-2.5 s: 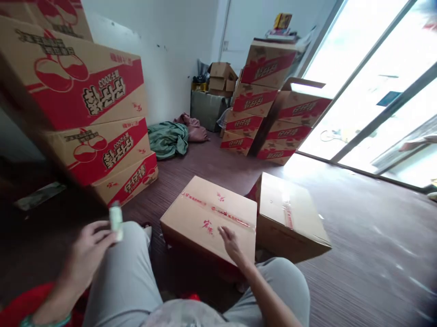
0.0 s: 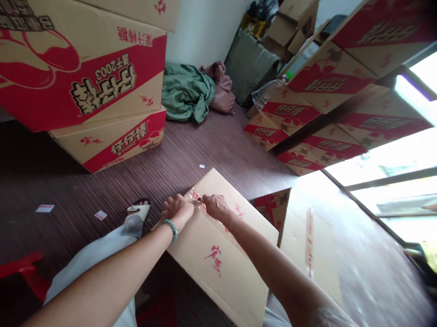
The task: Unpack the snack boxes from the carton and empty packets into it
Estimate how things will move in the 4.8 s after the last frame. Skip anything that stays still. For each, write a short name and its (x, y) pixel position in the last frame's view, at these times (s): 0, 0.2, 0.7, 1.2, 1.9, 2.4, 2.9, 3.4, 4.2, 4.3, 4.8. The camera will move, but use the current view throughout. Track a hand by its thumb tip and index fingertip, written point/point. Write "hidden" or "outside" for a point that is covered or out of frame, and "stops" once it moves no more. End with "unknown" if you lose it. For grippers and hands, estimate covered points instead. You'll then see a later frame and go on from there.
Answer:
brown snack carton with red print: (220, 247) (220, 247) (220, 247) (220, 247) (220, 247) (220, 247) (220, 247) (220, 247) (225, 234) stops
small pale utility knife: (201, 200) (212, 213) (207, 211) (229, 232) (285, 280) (278, 269) (274, 272) (268, 309) (276, 282) stops
left hand: (186, 204)/(182, 202) (188, 206)/(182, 202) (201, 206)/(188, 191) (202, 207)/(188, 191) (202, 206)/(187, 192) (202, 205)/(186, 192) (201, 206)/(186, 191) (203, 206)/(187, 192) (200, 207)/(184, 195) stops
right hand: (204, 203)/(203, 203) (216, 216)/(215, 217) (211, 214)/(210, 214) (234, 238)/(235, 239) (287, 282)/(284, 290) (279, 264)/(277, 276) (270, 266)/(272, 277) (263, 303)/(270, 324) (268, 275)/(267, 281) stops

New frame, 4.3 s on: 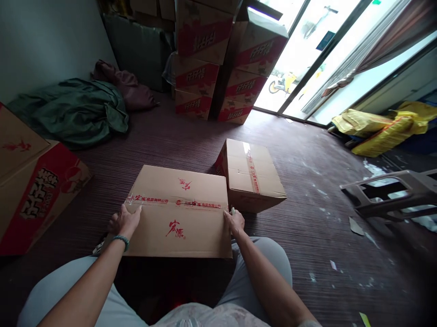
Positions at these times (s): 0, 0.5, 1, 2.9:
left hand: (140, 205)/(123, 206) (142, 207)/(123, 206) (144, 204)/(124, 203) (133, 232)/(106, 245)

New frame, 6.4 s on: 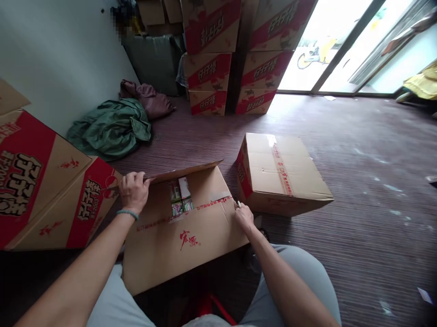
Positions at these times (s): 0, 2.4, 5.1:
brown snack carton with red print: (184, 223) (169, 242) (187, 221)
left hand: (149, 182)/(144, 176) (127, 212)/(140, 202) (139, 259)/(135, 241)

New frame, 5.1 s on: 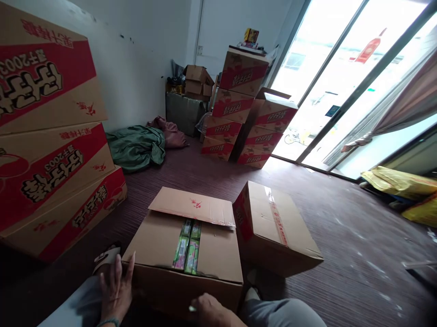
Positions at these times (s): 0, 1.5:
brown snack carton with red print: (189, 250) (190, 235)
left hand: (131, 284)/(134, 259) (139, 283)/(149, 252)

